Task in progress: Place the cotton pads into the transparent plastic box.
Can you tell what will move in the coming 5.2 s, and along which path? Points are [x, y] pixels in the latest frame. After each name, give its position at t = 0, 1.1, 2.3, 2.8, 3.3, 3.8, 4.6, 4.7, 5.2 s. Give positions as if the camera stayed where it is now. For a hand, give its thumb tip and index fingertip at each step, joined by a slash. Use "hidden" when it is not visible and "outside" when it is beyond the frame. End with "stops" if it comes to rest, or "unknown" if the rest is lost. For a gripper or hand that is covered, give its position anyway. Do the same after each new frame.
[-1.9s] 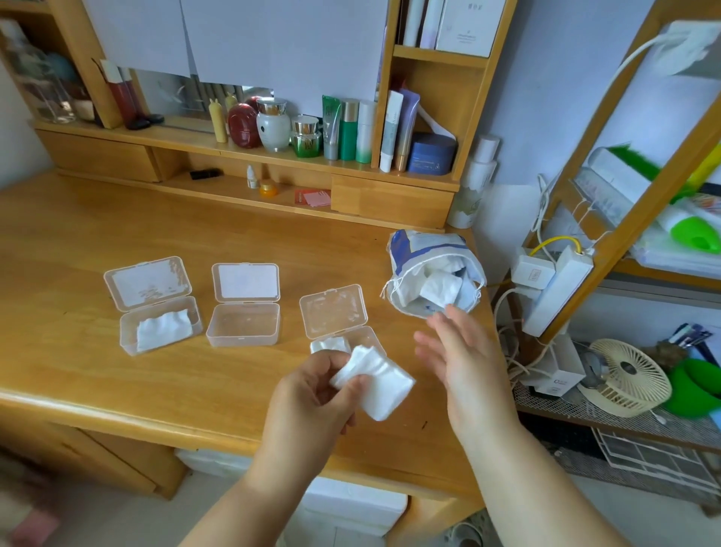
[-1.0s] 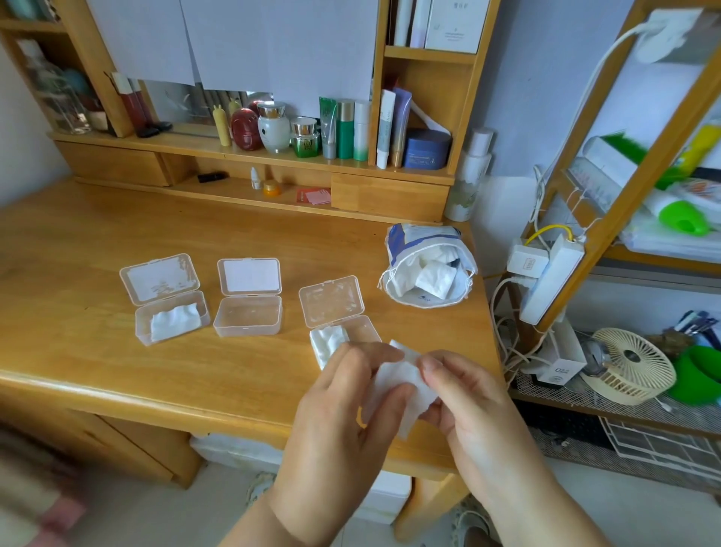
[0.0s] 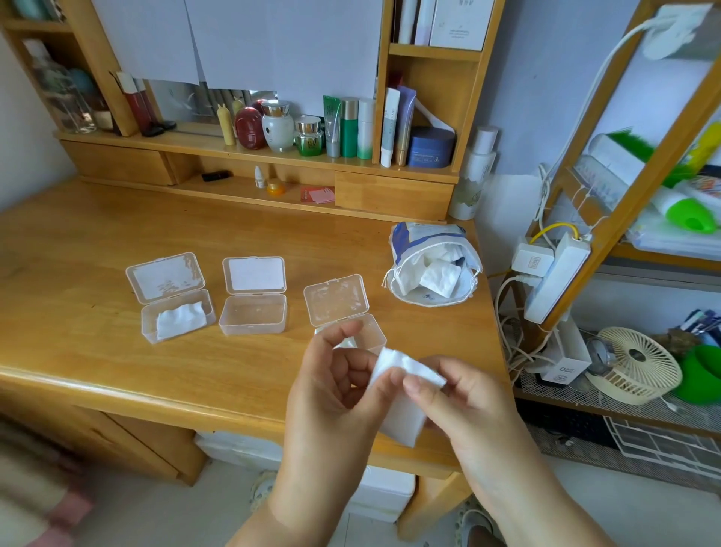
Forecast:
transparent plastic box with hinged lid: [342, 316] [342, 316] [342, 316] [352, 336] [354, 337] [353, 336] [346, 338] stops
white cotton pads: [403, 392] [419, 409] [332, 327] [342, 349] [364, 367] [365, 371] [351, 376] [349, 369] [355, 378]
left hand: [402, 374]/[373, 334] [401, 364]/[415, 397] [320, 335]/[334, 317] [333, 338]/[346, 328] [346, 364]/[364, 358] [356, 365]/[366, 353] [337, 354]/[347, 352] [330, 355]/[337, 348] [332, 396]/[342, 383]
right hand: [405, 382]/[391, 380] [422, 384]/[411, 395] [372, 368]/[375, 282] [351, 390]/[387, 306] [352, 390]/[387, 308] [355, 392]/[368, 342] [366, 398]/[350, 376] [368, 400]/[356, 377] [368, 393]/[346, 366]

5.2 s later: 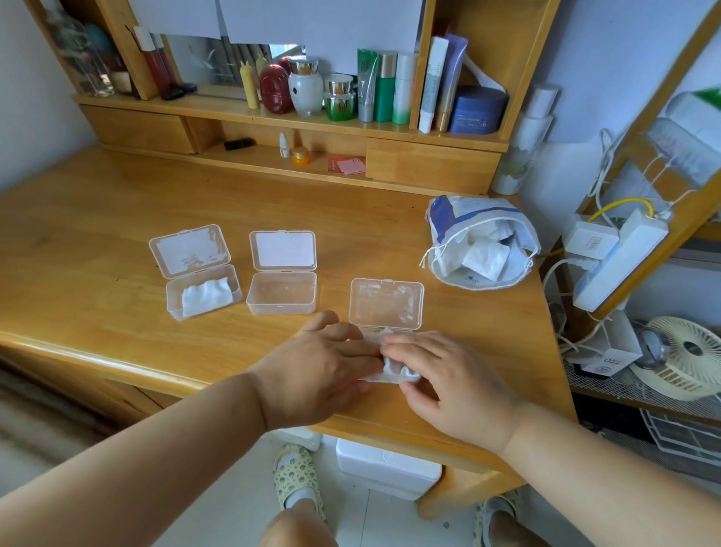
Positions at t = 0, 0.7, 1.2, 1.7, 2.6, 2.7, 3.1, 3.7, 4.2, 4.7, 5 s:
transparent plastic box with hinged lid: [385, 325] [383, 322] [382, 326] [388, 329] [388, 330] [386, 308] stops
white cotton pads: [394, 367] [374, 362] [384, 353] [391, 360] [398, 363] [412, 344] stops
white cotton pads: [486, 258] [486, 258] [486, 258] [486, 258] [486, 258] [486, 258] [486, 258] [486, 258] [522, 283] [453, 336] [389, 334]
left hand: [370, 385]/[380, 371] [358, 373]/[358, 367] [357, 374]/[361, 369] [351, 383]/[357, 372] [356, 378]/[357, 376] [351, 380]/[354, 374] [354, 363]/[355, 362] [502, 292]/[469, 281] [531, 289]/[530, 301] [441, 323]/[449, 331] [370, 321]/[383, 322]
right hand: [408, 383]/[384, 353] [402, 386]/[394, 377] [405, 387]/[396, 373] [412, 398]/[401, 374] [417, 390]/[411, 386] [419, 396]/[412, 373] [417, 379]/[408, 347] [517, 325]/[516, 316] [524, 318]/[542, 291] [495, 319]/[488, 330] [452, 259]/[461, 242]

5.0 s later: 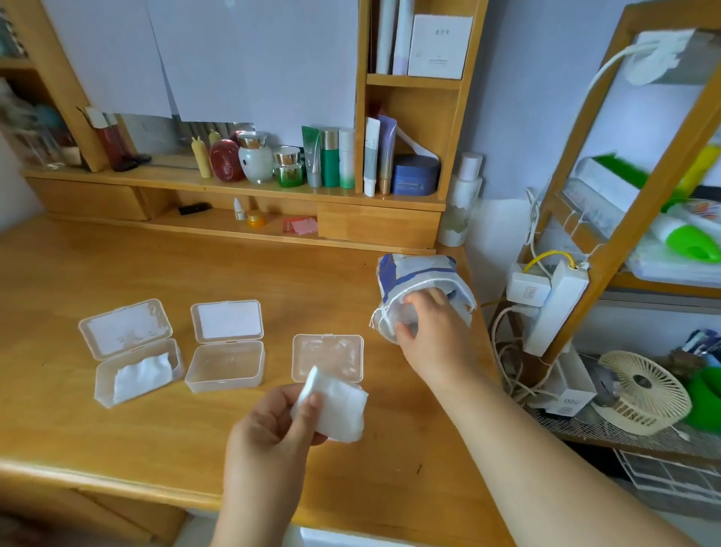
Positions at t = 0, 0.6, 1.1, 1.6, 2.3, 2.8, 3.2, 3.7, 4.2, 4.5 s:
transparent plastic box with hinged lid: [329, 363] [329, 363] [329, 363] [329, 363] [321, 388] [305, 408] stops
white cotton pads: [333, 406] [329, 405] [380, 470] [298, 404] [305, 403] [268, 418] [281, 432] [289, 418] [294, 407] [305, 414]
white cotton pads: hidden [412, 309] [383, 415] [333, 375] [307, 482] [307, 482] [307, 482] [343, 470] [333, 482] [347, 475]
left hand: [311, 395]/[323, 396] [302, 393]/[313, 391] [364, 450]/[374, 448] [283, 388]/[286, 383] [285, 385]/[290, 386] [236, 417]/[251, 424] [252, 428]/[267, 434] [248, 413]/[275, 415] [258, 406]/[280, 405] [272, 410]/[295, 412]
right hand: [398, 319]/[406, 301] [434, 318]/[431, 329] [386, 432]/[370, 424] [357, 388]/[335, 372] [351, 425]/[347, 426] [361, 412]/[361, 402] [364, 471]/[349, 433] [356, 433]/[338, 433] [350, 443]/[328, 450] [347, 457]/[352, 477]

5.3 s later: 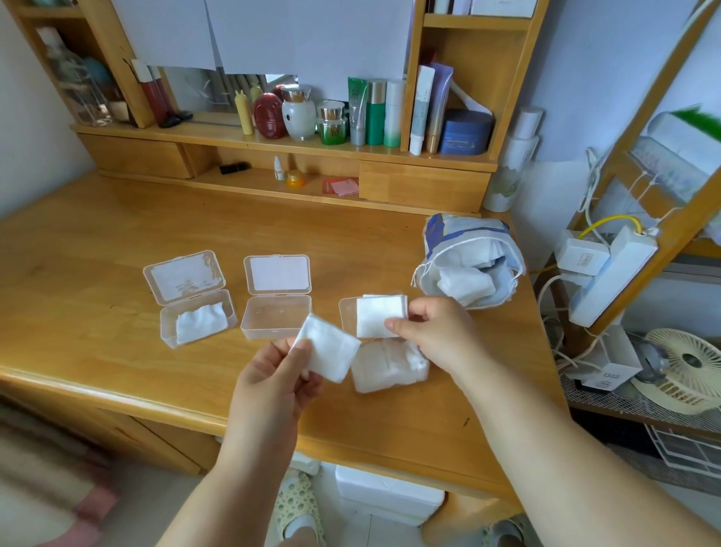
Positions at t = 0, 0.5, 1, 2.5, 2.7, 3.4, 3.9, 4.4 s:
white cotton pads: [327, 347] [340, 348] [396, 376] [393, 400] [387, 404] [378, 367] [377, 368] [369, 365]
left hand: [304, 340]/[309, 354] [325, 346]/[326, 347] [373, 367]/[367, 356] [378, 365]/[384, 396] [370, 367]/[381, 386] [356, 354]/[369, 345] [366, 365]/[368, 347] [356, 366]/[350, 347]
right hand: [386, 321]/[395, 328] [416, 333]/[431, 326] [395, 375]/[401, 396] [406, 352]/[372, 377] [394, 357]/[381, 388] [408, 373]/[391, 373] [404, 372]/[386, 369] [387, 367]/[383, 352]

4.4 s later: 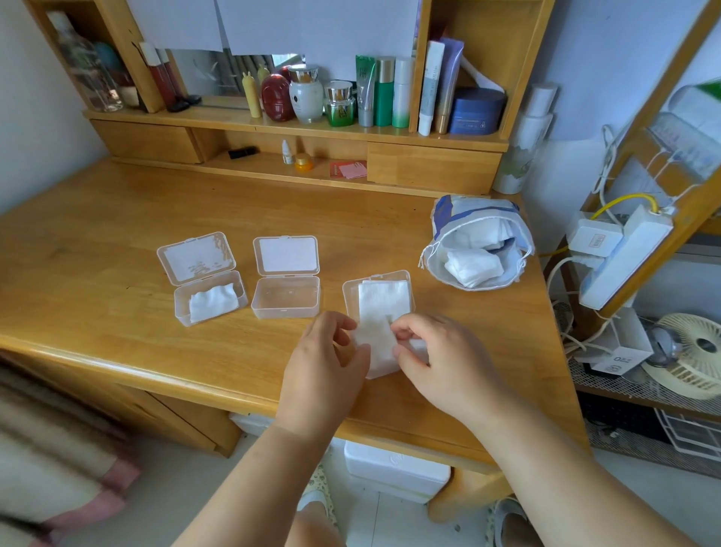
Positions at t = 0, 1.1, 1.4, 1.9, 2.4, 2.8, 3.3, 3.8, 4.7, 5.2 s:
white cotton pads: [376, 343] [384, 347] [388, 329] [380, 341] [377, 346] [378, 351] [380, 349] [381, 348] [373, 350] [373, 350]
left hand: [363, 343]/[358, 325] [384, 340]/[366, 311] [372, 329]/[377, 327] [369, 335]/[375, 330] [369, 363]/[366, 364] [363, 378]/[363, 371] [367, 377]/[369, 368] [378, 388]/[386, 364] [358, 303]/[344, 293] [359, 297]/[356, 295]
right hand: [394, 345]/[390, 330] [391, 321]/[397, 292] [396, 312]/[410, 291] [384, 334]/[390, 317] [384, 340]/[381, 341] [384, 337]/[377, 341] [391, 366]/[390, 376] [388, 367]/[399, 376] [398, 308]/[396, 267] [421, 285]/[420, 263]

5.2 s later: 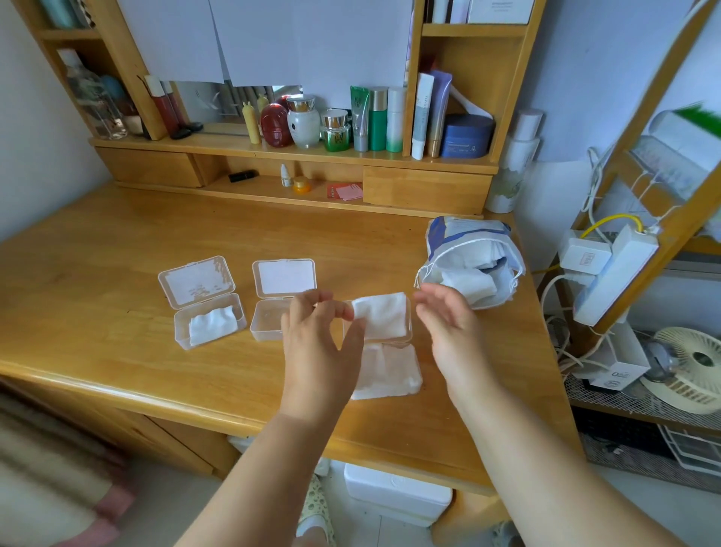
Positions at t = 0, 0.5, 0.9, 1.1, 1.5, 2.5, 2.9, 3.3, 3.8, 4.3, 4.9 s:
white cotton pads: [380, 316] [410, 314] [453, 321] [447, 337] [439, 354] [401, 366] [405, 361] [407, 365] [387, 370] [381, 368] [385, 360]
left hand: [356, 319]/[353, 317] [387, 329]/[363, 307] [380, 326]/[358, 325] [375, 325]/[365, 327] [411, 357]/[410, 366] [373, 359]/[378, 356] [382, 353]/[389, 342] [384, 358]/[394, 349] [361, 357]/[376, 349] [373, 386]/[391, 384] [360, 400]/[383, 394]
right hand: [416, 306]/[415, 284] [404, 327]/[396, 325] [448, 334]/[445, 326] [443, 349]/[442, 345] [429, 364]/[415, 367] [415, 359]/[406, 368] [417, 385]/[414, 377] [421, 379]/[424, 372] [407, 370]/[414, 382] [410, 377]/[406, 386] [389, 398]/[395, 386]

